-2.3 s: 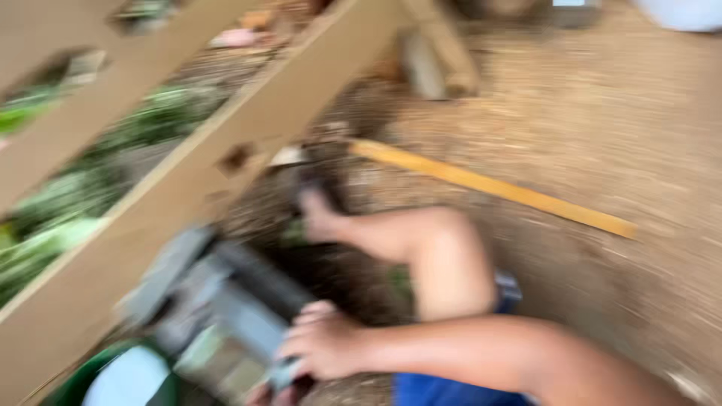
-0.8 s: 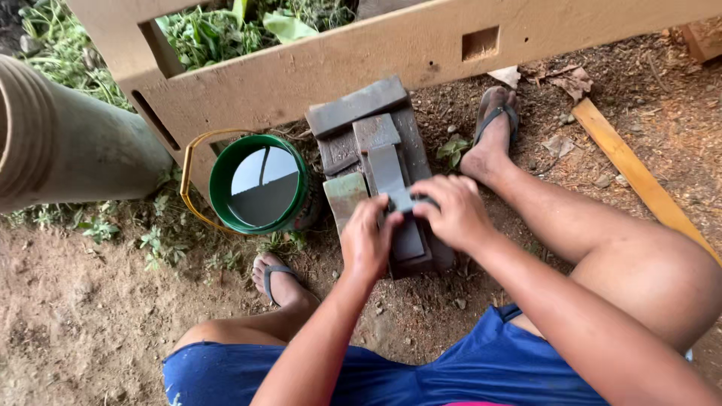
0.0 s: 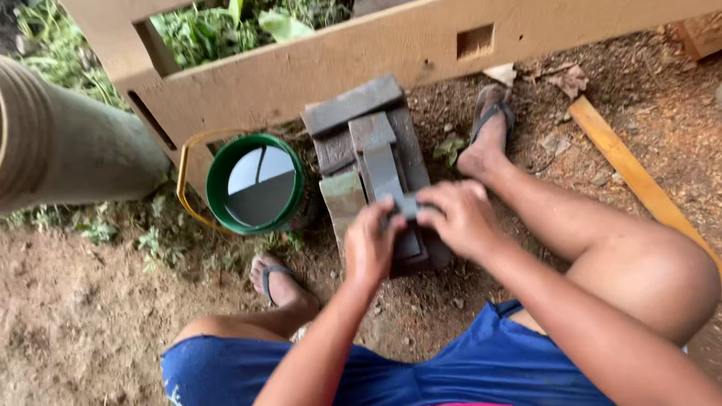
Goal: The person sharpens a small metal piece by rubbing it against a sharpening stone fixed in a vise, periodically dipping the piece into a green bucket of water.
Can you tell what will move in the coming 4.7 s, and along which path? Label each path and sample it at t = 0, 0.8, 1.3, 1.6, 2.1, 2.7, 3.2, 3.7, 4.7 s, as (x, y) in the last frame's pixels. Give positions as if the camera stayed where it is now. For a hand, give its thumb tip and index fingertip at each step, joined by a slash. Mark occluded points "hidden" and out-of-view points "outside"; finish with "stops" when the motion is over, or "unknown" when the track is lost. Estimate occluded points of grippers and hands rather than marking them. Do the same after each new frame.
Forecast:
small flat metal blade: (407, 206) (419, 248) (405, 186) (408, 201) (407, 232) (388, 210) (393, 234) (379, 200) (378, 191)
left hand: (402, 229)/(391, 213) (409, 246)/(399, 228) (399, 209)/(388, 194) (402, 231)/(391, 216) (397, 237)/(384, 218) (383, 219)/(369, 203) (390, 233)/(374, 220) (384, 223)/(367, 210) (384, 220)/(367, 206)
right hand: (423, 222)/(422, 208) (429, 250)/(428, 233) (419, 202)/(421, 187) (423, 219)/(423, 207) (416, 239)/(420, 221) (400, 219)/(404, 202) (402, 242)/(405, 222) (397, 220)/(400, 204) (396, 214)/(399, 199)

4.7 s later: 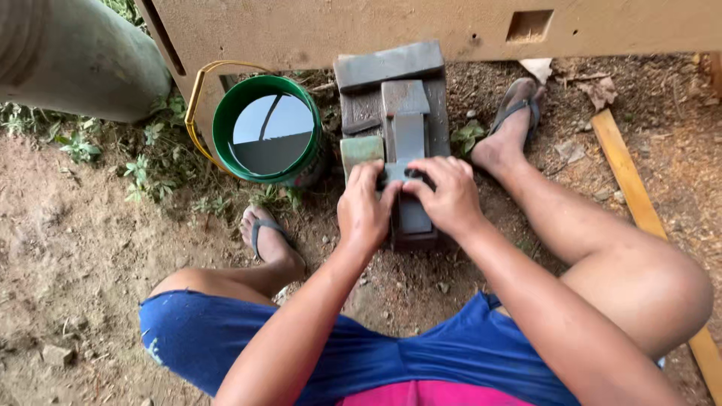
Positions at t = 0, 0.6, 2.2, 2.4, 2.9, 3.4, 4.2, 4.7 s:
small flat metal blade: (395, 173) (396, 195) (432, 231) (445, 175) (442, 184) (439, 193) (432, 197) (418, 214)
left hand: (397, 203)/(382, 187) (393, 212)/(383, 194) (415, 232)/(421, 226) (436, 187)/(429, 172) (419, 207)/(420, 198) (423, 205)/(425, 187) (418, 205)/(409, 185) (414, 235)/(402, 214)
right hand: (410, 199)/(415, 185) (406, 216)/(411, 200) (440, 232)/(439, 211) (404, 214)/(402, 198) (349, 157)/(350, 141) (450, 204)/(457, 189) (443, 209)/(451, 194) (429, 221)/(433, 202)

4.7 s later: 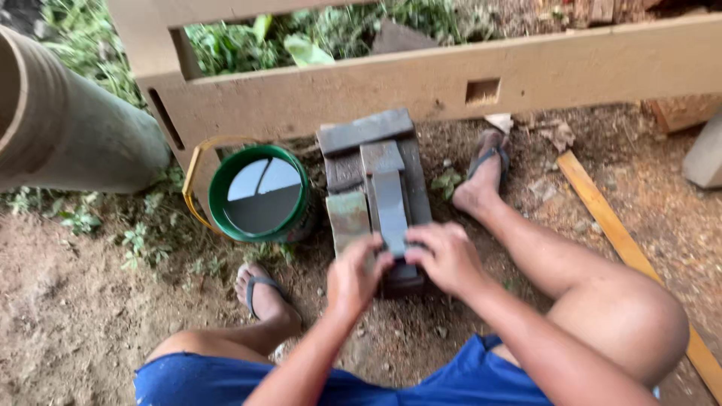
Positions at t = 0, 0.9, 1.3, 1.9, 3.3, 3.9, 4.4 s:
small flat metal blade: (396, 245) (389, 255) (387, 258) (386, 247) (399, 220) (410, 246) (404, 246)
left hand: (394, 265)/(381, 246) (383, 258)/(370, 242) (386, 262)/(371, 245) (384, 260)/(369, 243) (390, 229)/(387, 215) (398, 252)/(392, 237) (397, 259)/(391, 241)
right hand: (406, 251)/(409, 233) (400, 261)/(402, 243) (397, 257)/(398, 239) (399, 258)/(400, 239) (413, 228)/(414, 214) (421, 249)/(423, 234) (416, 258)/(418, 242)

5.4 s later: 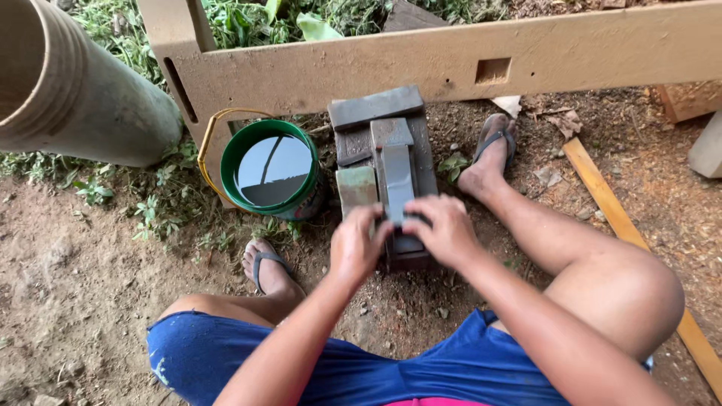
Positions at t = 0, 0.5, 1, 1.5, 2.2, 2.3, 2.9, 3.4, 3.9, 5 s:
small flat metal blade: (396, 215) (400, 249) (391, 213) (396, 200) (403, 215) (403, 201) (409, 231) (402, 196) (402, 216) (390, 199)
left hand: (390, 225)/(380, 211) (395, 253)/(382, 236) (389, 220)/(378, 206) (390, 214)/(382, 200) (398, 226)/(388, 211) (398, 209)/(389, 196) (405, 244)/(397, 229) (396, 215)/(389, 205) (393, 228)/(382, 210) (386, 209)/(373, 192)
right hand: (408, 228)/(411, 211) (409, 262)/(412, 241) (402, 220)/(405, 206) (407, 211)/(410, 197) (413, 228)/(416, 216) (415, 214)/(419, 201) (420, 240)/(422, 225) (412, 212)/(417, 199) (414, 231)/(417, 212) (403, 211)/(405, 194)

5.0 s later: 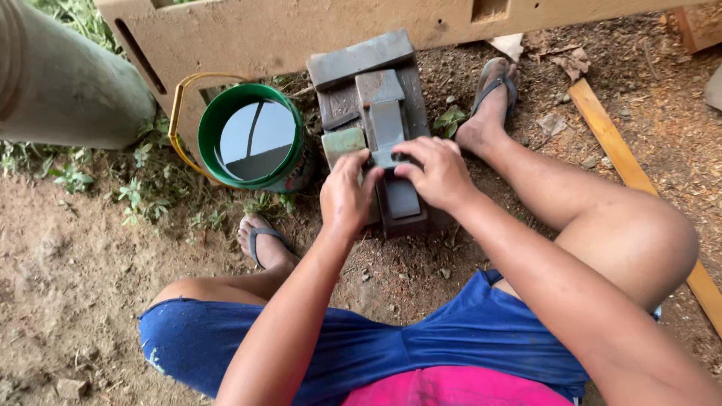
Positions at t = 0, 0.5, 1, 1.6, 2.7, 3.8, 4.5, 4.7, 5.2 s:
small flat metal blade: (384, 159) (399, 186) (408, 200) (398, 151) (397, 201) (385, 199) (381, 188) (375, 175) (377, 169)
left hand: (379, 170)/(364, 152) (390, 196)/(379, 179) (403, 206)/(391, 189) (392, 166)/(383, 150) (394, 217)/(379, 198) (381, 207)/(366, 193) (379, 200)/(364, 191) (375, 184)/(359, 172) (377, 180)/(360, 166)
right hand: (398, 170)/(398, 152) (413, 193)/(411, 175) (422, 204)/(418, 189) (412, 161)/(412, 146) (408, 207)/(408, 188) (398, 204)/(398, 185) (396, 197)/(395, 182) (390, 182)/(389, 169) (394, 177)/(394, 161)

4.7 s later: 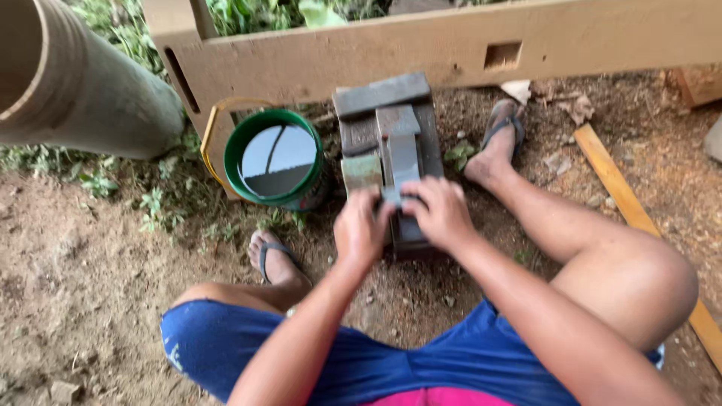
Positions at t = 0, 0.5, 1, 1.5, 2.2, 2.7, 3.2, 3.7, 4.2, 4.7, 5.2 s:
small flat metal blade: (391, 196) (395, 191) (415, 226) (414, 193) (425, 228) (434, 208) (289, 144) hidden hidden hidden (292, 151)
left hand: (391, 205)/(377, 192) (394, 202)/(378, 187) (406, 230)/(397, 210) (402, 201)/(401, 187) (417, 233)/(407, 214) (423, 234)/(426, 208) (291, 153)/(279, 142) (289, 178)/(284, 174) (293, 186)/(284, 176) (297, 181)/(289, 175) (271, 173)/(271, 168)
right hand: (406, 204)/(406, 192) (410, 200)/(411, 184) (429, 231)/(428, 214) (429, 200)/(428, 186) (436, 239)/(438, 221) (447, 227)/(452, 208) (464, 201)/(482, 168) (465, 202)/(467, 185) (468, 206)/(469, 192) (454, 201)/(458, 188) (468, 207)/(469, 194)

